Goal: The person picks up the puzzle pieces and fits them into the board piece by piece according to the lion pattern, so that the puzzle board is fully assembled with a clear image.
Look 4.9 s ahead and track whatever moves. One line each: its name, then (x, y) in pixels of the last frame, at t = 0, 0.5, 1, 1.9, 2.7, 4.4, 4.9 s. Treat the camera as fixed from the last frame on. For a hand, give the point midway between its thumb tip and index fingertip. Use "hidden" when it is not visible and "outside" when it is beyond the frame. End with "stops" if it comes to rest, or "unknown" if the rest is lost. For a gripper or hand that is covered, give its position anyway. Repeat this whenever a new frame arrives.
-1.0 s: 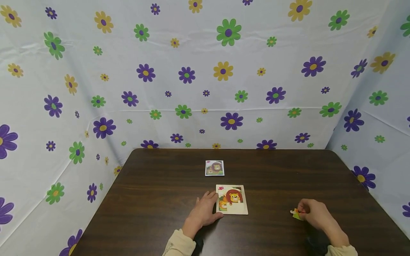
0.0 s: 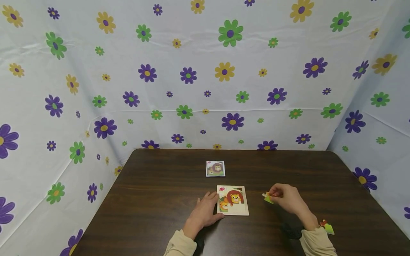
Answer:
yellow and green puzzle piece: (268, 198) (256, 198) (244, 200) (234, 206) (231, 208) stops
right hand: (272, 199) (259, 198) (247, 201) (234, 207) (234, 208) (232, 208) (232, 211)

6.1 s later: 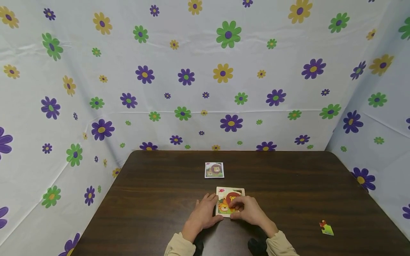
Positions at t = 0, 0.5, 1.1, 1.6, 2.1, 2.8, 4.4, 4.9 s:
right hand: (230, 214) (243, 206) (266, 207) (281, 211) (292, 215) (306, 220) unknown

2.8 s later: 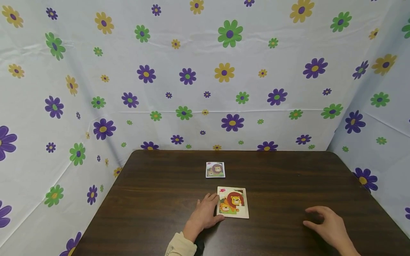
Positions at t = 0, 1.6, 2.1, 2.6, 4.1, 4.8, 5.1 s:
red and green puzzle piece: hidden hidden hidden hidden (307, 214) (295, 209) (288, 207)

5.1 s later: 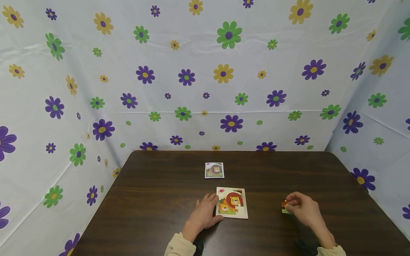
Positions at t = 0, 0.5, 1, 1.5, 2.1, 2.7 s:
red and green puzzle piece: (286, 207) (274, 205) (257, 204) (246, 206) (241, 209) (240, 210)
right hand: (289, 206) (276, 203) (259, 203) (246, 204) (241, 207) (240, 210)

